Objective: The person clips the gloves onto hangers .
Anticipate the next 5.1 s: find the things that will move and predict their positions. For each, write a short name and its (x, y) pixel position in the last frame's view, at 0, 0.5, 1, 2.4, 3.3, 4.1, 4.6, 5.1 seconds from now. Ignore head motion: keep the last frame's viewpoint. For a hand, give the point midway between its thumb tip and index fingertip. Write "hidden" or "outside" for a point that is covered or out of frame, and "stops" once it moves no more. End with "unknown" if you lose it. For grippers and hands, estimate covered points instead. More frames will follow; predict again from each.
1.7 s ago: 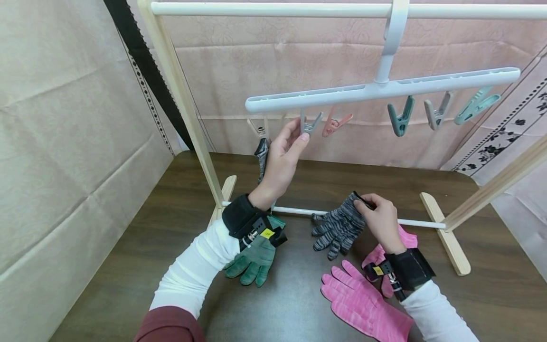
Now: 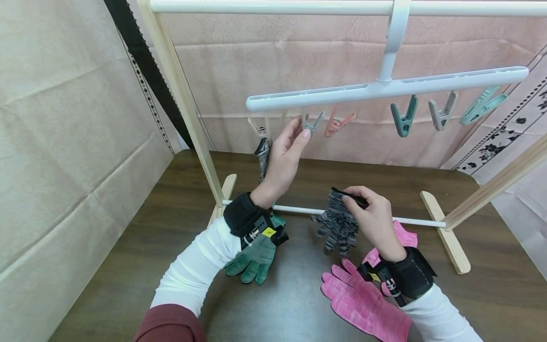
black and grey striped glove: (338, 221) (337, 221) (332, 219) stops
pale blue clip hanger: (385, 88) (386, 89) (384, 88) (383, 85) (395, 89) (394, 88) (397, 86) (404, 85)
left hand: (303, 124) (306, 123) (308, 123) (314, 120) (309, 112) (320, 124) (322, 127) (326, 133)
right hand: (342, 195) (340, 194) (336, 193) (333, 192) (331, 191) (334, 195) (333, 193) (332, 190)

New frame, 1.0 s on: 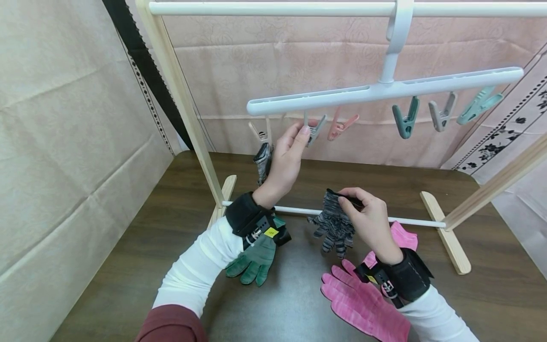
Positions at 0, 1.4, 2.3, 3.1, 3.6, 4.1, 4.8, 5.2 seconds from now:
black and grey striped glove: (334, 222) (332, 221) (331, 220) (333, 224) (333, 223) (332, 220) (328, 216) (327, 214)
pale blue clip hanger: (386, 90) (385, 87) (398, 91) (396, 90) (399, 88) (406, 87) (411, 86) (411, 86)
left hand: (310, 125) (315, 123) (311, 115) (322, 127) (324, 130) (327, 136) (331, 140) (330, 141)
right hand: (338, 196) (335, 194) (333, 194) (336, 197) (336, 195) (334, 193) (331, 189) (331, 187)

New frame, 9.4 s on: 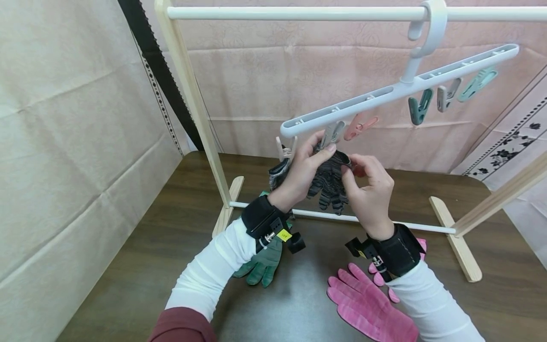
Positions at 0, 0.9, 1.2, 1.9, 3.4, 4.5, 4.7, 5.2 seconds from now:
black and grey striped glove: (331, 179) (327, 175) (324, 172) (315, 155) stops
left hand: (333, 138) (319, 143) (316, 149) (316, 158) (331, 173) (350, 171) (351, 166) (346, 157)
right hand: (345, 160) (349, 170) (352, 173) (355, 181) (355, 193) (354, 200) stops

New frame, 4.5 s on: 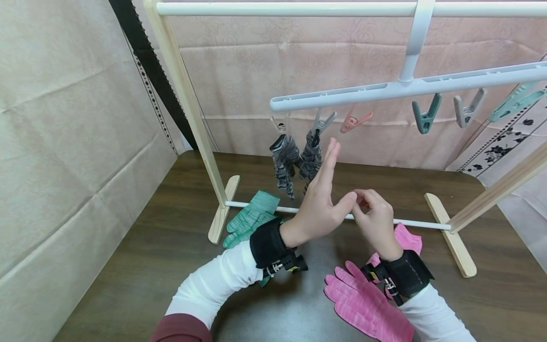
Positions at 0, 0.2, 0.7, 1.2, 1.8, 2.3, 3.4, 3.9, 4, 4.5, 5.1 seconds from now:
left hand: (344, 169) (345, 164) (340, 155) (339, 151) (342, 145) (345, 140) (348, 133) (352, 130) (353, 129) (356, 133) (358, 133)
right hand: (349, 198) (350, 199) (349, 201) (348, 205) (350, 207) (348, 214) (341, 239) (337, 247) (337, 248) (339, 257) (345, 262)

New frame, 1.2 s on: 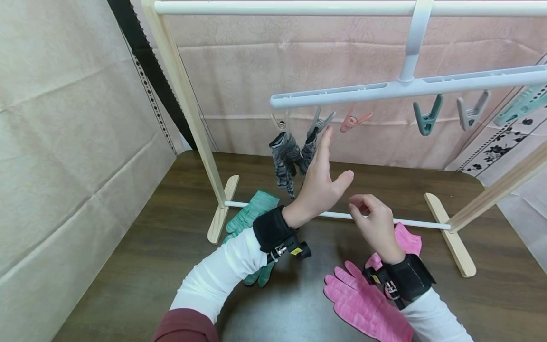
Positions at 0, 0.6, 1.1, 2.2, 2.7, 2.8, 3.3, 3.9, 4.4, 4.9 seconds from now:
pink knit glove: (366, 304) (366, 304) (366, 304) (366, 304) (366, 304) (366, 304) (366, 304) (366, 304) (352, 289) (354, 291)
left hand: (339, 149) (342, 143) (345, 138) (348, 131) (353, 128) (353, 127) (357, 131) (358, 131) (358, 128) (357, 125)
right hand: (348, 204) (350, 206) (348, 213) (341, 238) (338, 247) (337, 247) (340, 257) (346, 262) (347, 268) (351, 275)

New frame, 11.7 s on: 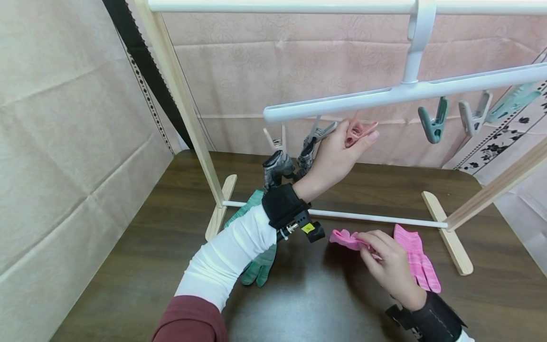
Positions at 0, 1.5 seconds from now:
left hand: (367, 134) (373, 149)
right hand: (355, 240) (362, 216)

